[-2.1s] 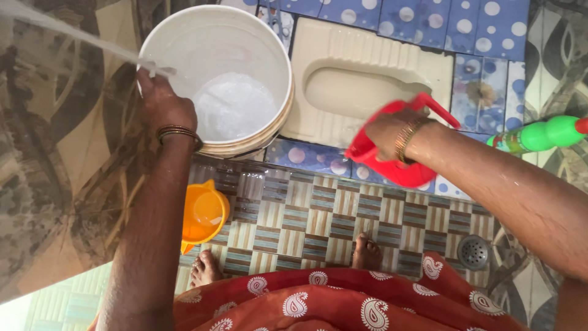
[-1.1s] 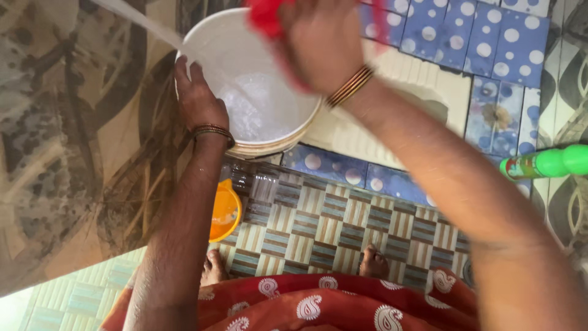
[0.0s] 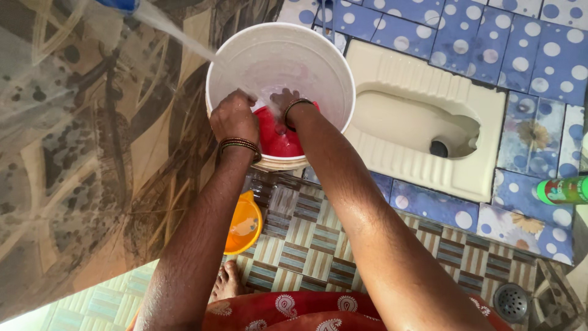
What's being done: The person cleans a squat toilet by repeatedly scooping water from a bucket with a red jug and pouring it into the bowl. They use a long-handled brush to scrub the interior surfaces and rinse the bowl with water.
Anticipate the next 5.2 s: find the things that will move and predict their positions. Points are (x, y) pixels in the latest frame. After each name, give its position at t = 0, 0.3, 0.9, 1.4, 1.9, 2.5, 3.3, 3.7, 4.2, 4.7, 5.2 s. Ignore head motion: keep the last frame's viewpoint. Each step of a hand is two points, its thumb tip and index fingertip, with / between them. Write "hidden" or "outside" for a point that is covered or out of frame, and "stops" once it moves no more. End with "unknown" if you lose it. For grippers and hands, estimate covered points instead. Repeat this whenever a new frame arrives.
red plastic jug: (280, 131) (279, 131) (278, 131) (280, 130) (282, 130) (306, 68) (422, 181) (442, 104) (582, 159) (523, 169) (281, 100)
large white bucket: (280, 95) (281, 95) (281, 95) (280, 96) (280, 96) (283, 97) (284, 97) (278, 97) (281, 101) (281, 98) (271, 103)
left hand: (245, 107)/(249, 99) (245, 106)/(250, 100) (244, 105)/(249, 90) (245, 110)/(248, 89) (248, 113)/(248, 92) (252, 99)/(254, 100) (251, 105)/(257, 102) (259, 109)/(268, 94) (268, 111)/(273, 97) (263, 102)/(263, 99) (243, 96)/(240, 75)
right hand: (281, 131)/(274, 103) (285, 130)/(276, 101) (285, 131)/(288, 115) (288, 130)/(290, 117) (295, 114)/(293, 106) (326, 74)/(332, 64) (424, 168)/(424, 159) (435, 91)/(435, 76) (575, 135)/(586, 121) (451, 159)/(449, 155) (287, 91)/(291, 86)

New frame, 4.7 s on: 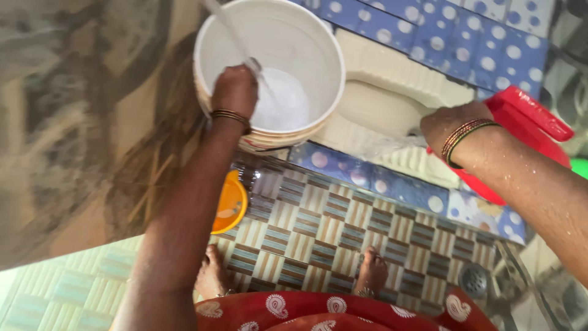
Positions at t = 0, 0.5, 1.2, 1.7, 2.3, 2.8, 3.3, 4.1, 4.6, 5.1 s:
red plastic jug: (514, 147) (270, 74) (282, 112) (275, 108) (273, 114) (266, 115) (346, 46) (473, 83) (498, 117) (523, 138)
left hand: (250, 77)/(250, 74) (228, 66)/(225, 41) (246, 83)/(238, 56) (249, 81)/(239, 62) (241, 79)/(243, 67) (251, 86)/(252, 60) (322, 94)/(325, 79) (452, 88)/(458, 70) (459, 107)/(464, 90) (373, 83)/(370, 71)
right hand: (444, 138)/(441, 135) (277, 64)/(282, 59) (289, 113)/(294, 106) (276, 115)/(283, 97) (278, 115)/(280, 88) (270, 93)/(268, 90) (382, 74)/(385, 65) (495, 78)/(499, 80) (491, 103)/(500, 89) (507, 118)/(521, 112)

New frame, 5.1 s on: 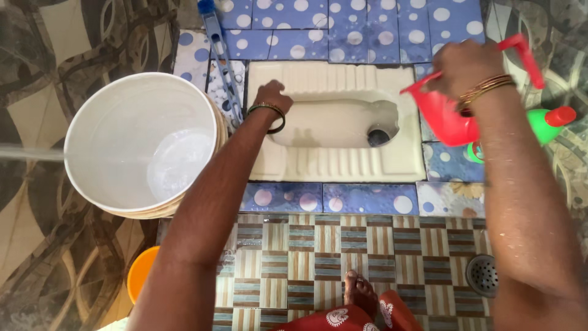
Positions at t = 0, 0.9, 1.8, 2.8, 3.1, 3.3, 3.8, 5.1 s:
red plastic jug: (452, 106) (461, 87) (460, 104) (466, 55) (469, 31) (455, 34) (454, 24) (176, 179)
blue long-handled toilet brush: (222, 60) (228, 59) (269, 105) (338, 97) (314, 95) (357, 101) (309, 96) (260, 113)
left hand: (287, 98)/(282, 85) (248, 115)/(237, 109) (272, 158)/(259, 148) (304, 146)/(301, 134) (297, 148)/(289, 138) (325, 147)/(319, 135) (292, 157)/(285, 142) (267, 180)/(257, 166)
right hand: (424, 90)/(439, 76) (458, 82)/(474, 66) (465, 83)/(479, 70) (427, 77)/(430, 66) (414, 48)/(419, 49) (411, 53)/(422, 47) (396, 45)/(399, 46) (161, 168)/(159, 153)

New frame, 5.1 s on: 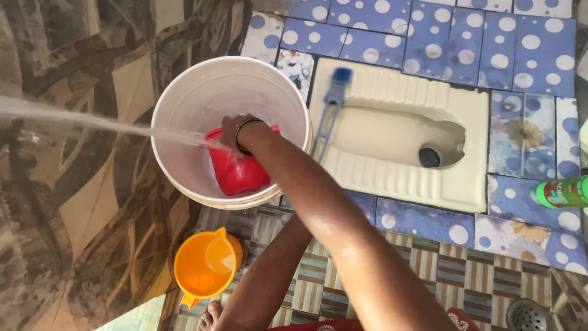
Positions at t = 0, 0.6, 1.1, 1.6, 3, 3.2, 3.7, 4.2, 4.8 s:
red plastic jug: (241, 164) (251, 157) (253, 75) (517, 195) (478, 193) (469, 184) (517, 151) (508, 146) (470, 146)
blue long-handled toilet brush: (329, 115) (413, 133) (356, 115) (417, 194) (297, 157) (344, 141) (346, 138) (355, 126) (354, 127)
left hand: (317, 182)/(310, 166) (363, 175)/(361, 159) (328, 170)/(320, 160) (383, 215)/(383, 198) (262, 229)/(260, 208) (315, 182)/(309, 172) (317, 162)/(313, 153) (324, 142)/(323, 133) (333, 147)/(325, 137)
right hand: (230, 150)/(229, 135) (248, 143)/(244, 136) (273, 77)/(277, 67) (499, 190)/(509, 186) (482, 206)/(479, 198) (485, 199)/(485, 196) (525, 165)/(522, 155) (516, 156)/(519, 150) (467, 160)/(471, 149)

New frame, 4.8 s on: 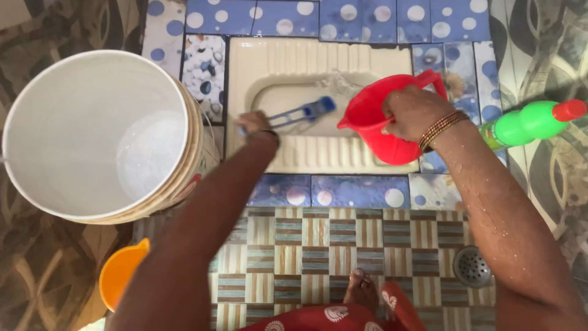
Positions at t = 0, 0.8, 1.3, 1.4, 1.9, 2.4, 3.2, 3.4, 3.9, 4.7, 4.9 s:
red plastic jug: (388, 120) (481, 37) (229, 34) (140, 62) (169, 182) (171, 185) (152, 181) (127, 160) (383, 74) (468, 93) (476, 92)
blue long-handled toilet brush: (292, 117) (312, 89) (279, 136) (279, 165) (287, 153) (267, 149) (279, 152) (305, 152) (331, 175) (381, 187) (294, 178)
left hand: (275, 142)/(265, 133) (273, 102)/(261, 103) (243, 182)/(248, 172) (247, 195)/(253, 185) (280, 194)/(279, 189) (263, 206)/(261, 200) (268, 209)/(272, 194) (273, 217)/(281, 197) (304, 229)/(309, 196) (319, 244)/(334, 216) (234, 245)/(257, 213)
right hand: (387, 136)/(390, 122) (391, 47)/(394, 43) (266, 74)/(275, 52) (175, 110)/(178, 83) (145, 175)/(142, 166) (159, 174)/(152, 167) (136, 169)/(127, 165) (125, 155)/(123, 154) (389, 54)/(396, 59) (500, 66)/(520, 57) (509, 74)/(526, 65)

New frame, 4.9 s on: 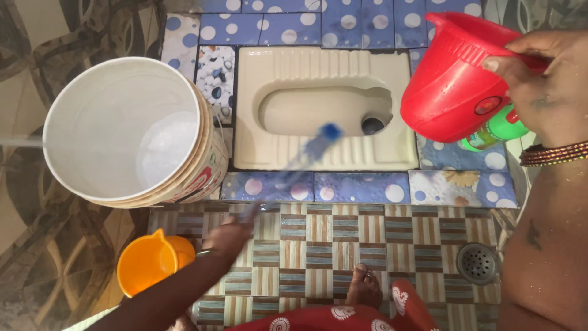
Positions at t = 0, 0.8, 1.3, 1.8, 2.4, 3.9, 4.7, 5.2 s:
red plastic jug: (459, 80) (462, 84) (465, 83) (454, 111) (439, 106) (454, 71) (512, 27) (476, 23)
blue long-handled toilet brush: (294, 170) (333, 71) (347, 99) (231, 101) (282, 89) (354, 87) (379, 87) (221, 125)
left hand: (237, 232)/(259, 202) (307, 118)/(311, 100) (326, 160)/(328, 137) (243, 159)/(237, 142) (276, 146)/(275, 141) (325, 120)/(330, 102) (341, 128)/(348, 109) (235, 193)/(216, 167)
right hand: (489, 61)/(504, 53) (500, 55)/(511, 53) (496, 57)/(508, 54) (466, 85)/(482, 75) (457, 86)/(472, 75) (433, 57)/(447, 41) (417, 34)/(415, 36) (391, 34)/(399, 30)

